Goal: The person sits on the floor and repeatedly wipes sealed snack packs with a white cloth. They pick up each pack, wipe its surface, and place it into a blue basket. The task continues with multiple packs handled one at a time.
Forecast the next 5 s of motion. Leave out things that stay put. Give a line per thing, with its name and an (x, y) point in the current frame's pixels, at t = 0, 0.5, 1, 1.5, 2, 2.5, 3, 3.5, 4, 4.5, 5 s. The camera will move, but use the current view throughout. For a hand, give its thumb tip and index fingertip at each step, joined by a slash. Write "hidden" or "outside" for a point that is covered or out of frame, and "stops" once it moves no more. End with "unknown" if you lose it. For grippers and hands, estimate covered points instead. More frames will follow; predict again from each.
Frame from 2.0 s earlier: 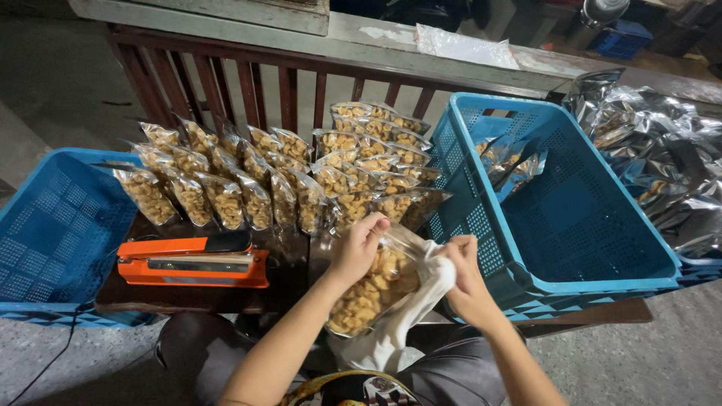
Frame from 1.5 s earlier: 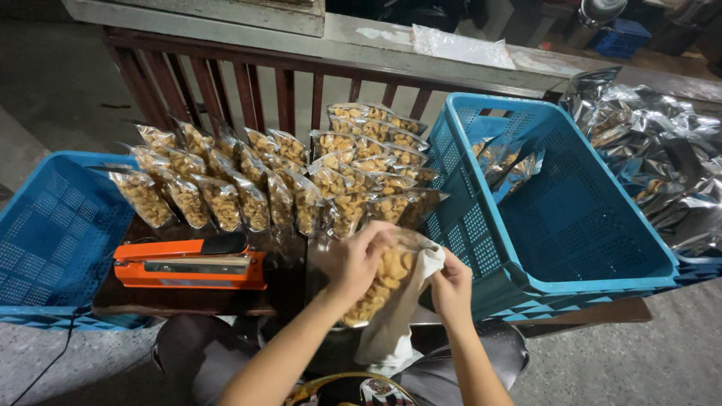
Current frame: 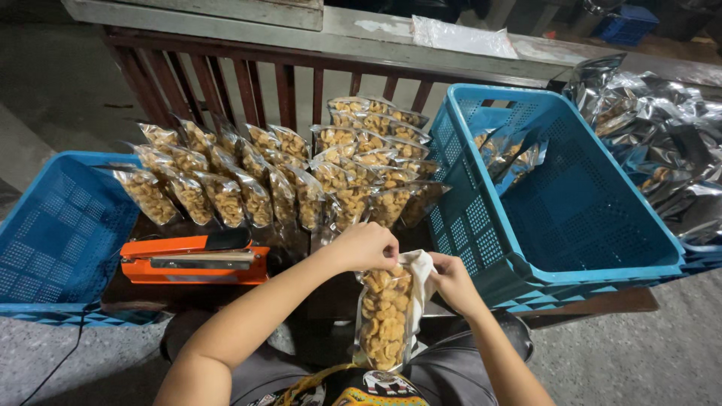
white cloth: (420, 288) (416, 291) (421, 291) (429, 300) (415, 250) (403, 257) (399, 262) (399, 264) (388, 280) (381, 305) (376, 270)
clear and silver snack pack: (386, 314) (384, 317) (389, 317) (394, 311) (388, 304) (387, 258) (391, 248) (382, 244) (376, 231) (373, 216) (378, 216)
left hand: (392, 264)/(390, 257) (401, 269)/(397, 262) (379, 271)/(373, 258) (379, 300)/(371, 282) (379, 289)/(389, 258) (396, 267)/(376, 217) (390, 268)/(402, 228) (377, 255)/(401, 242) (384, 247)/(384, 222) (335, 191)/(355, 183) (336, 213)/(379, 201)
right hand: (420, 268)/(409, 260) (413, 271)/(407, 258) (423, 275)/(417, 262) (433, 287)/(422, 278) (402, 264)/(407, 226) (397, 255)/(415, 222) (383, 264)/(417, 217) (405, 248)/(414, 226) (389, 254)/(412, 213) (409, 269)/(407, 246) (366, 288)/(362, 257)

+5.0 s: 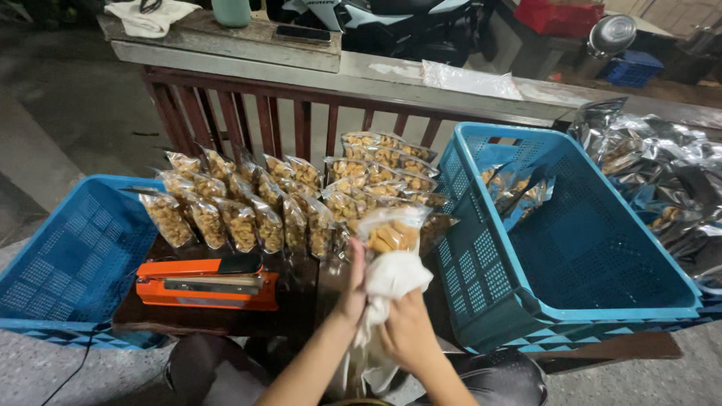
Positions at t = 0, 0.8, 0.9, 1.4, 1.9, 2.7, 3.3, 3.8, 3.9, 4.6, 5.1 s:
white cloth: (386, 299) (398, 288) (400, 294) (387, 345) (411, 330) (420, 316) (426, 317) (431, 331) (430, 334) (430, 342) (436, 344)
clear and silver snack pack: (389, 246) (382, 271) (389, 269) (391, 269) (415, 274) (436, 244) stops
clear and silver snack pack: (399, 231) (399, 231) (399, 231) (399, 231) (399, 231) (442, 204) (423, 229) (402, 311) (400, 315) (396, 339) (399, 341)
left hand: (350, 241)/(390, 232) (376, 274)/(380, 246) (379, 268)/(381, 244) (348, 242)/(383, 225) (419, 268)/(423, 248) (427, 222)/(428, 209) (411, 233)/(415, 231) (402, 272)/(401, 271) (402, 273)/(405, 272) (408, 291)/(405, 286) (405, 291)/(403, 283)
right hand: (376, 316)/(372, 285) (382, 286)/(409, 247) (381, 294)/(411, 257) (412, 312)/(411, 291) (423, 294)/(438, 269) (437, 262)/(436, 266) (426, 248)/(422, 237) (417, 281)/(408, 280) (417, 285)/(409, 288) (416, 294)/(416, 291) (414, 292)/(413, 295)

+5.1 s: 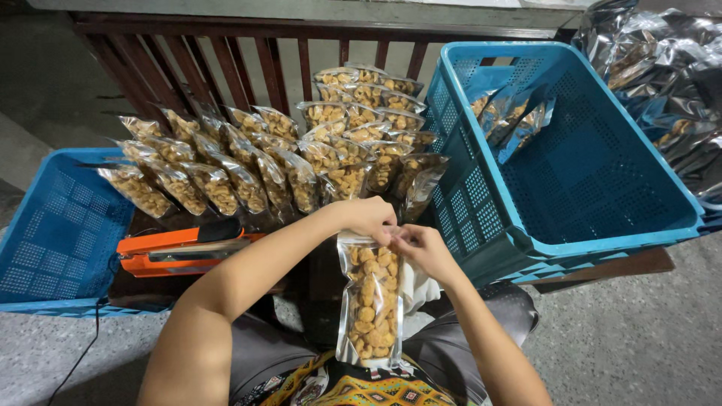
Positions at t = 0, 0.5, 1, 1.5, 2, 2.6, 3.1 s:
white cloth: (420, 291) (417, 293) (419, 293) (410, 294) (408, 294) (414, 279) (406, 272)
clear and silver snack pack: (372, 299) (369, 301) (372, 299) (363, 297) (382, 199) (383, 175) (383, 175)
left hand: (385, 241)/(384, 233) (375, 249)/(370, 237) (351, 247)/(345, 239) (352, 276)/(371, 247) (377, 197)/(382, 178) (404, 212)/(393, 202) (415, 208)/(418, 200)
right hand: (394, 241)/(395, 245) (395, 246)/(394, 248) (401, 245)/(398, 247) (396, 237)/(402, 240) (436, 250)/(440, 263) (425, 255)/(434, 255) (432, 234)/(443, 210)

